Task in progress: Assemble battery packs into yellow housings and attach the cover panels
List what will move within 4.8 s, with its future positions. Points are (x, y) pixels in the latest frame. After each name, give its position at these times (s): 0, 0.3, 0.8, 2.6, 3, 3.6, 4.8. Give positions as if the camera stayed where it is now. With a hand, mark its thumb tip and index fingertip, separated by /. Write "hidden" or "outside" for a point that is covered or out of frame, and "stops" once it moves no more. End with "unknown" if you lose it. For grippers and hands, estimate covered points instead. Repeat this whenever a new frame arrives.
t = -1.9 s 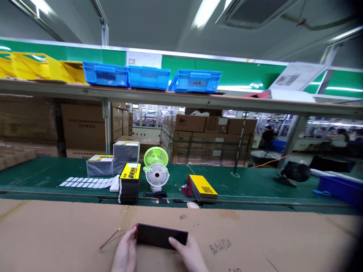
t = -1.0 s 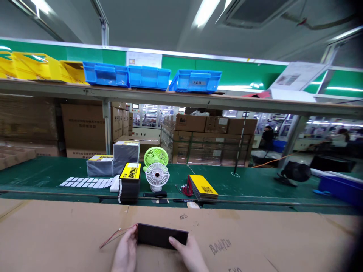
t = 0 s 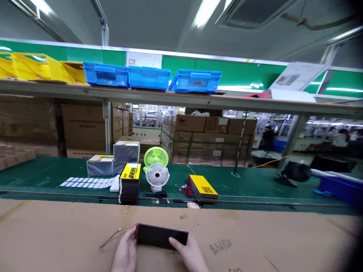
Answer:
black and yellow panel with red wire: (162, 236) (162, 236) (162, 237) (157, 233) (170, 225) (188, 207) (153, 218)
right hand: (173, 237)/(173, 229) (172, 237)/(173, 230) (172, 237)/(172, 230) (169, 242)/(164, 240) (176, 237)/(175, 232) (193, 224)/(194, 216) (168, 222)/(170, 205)

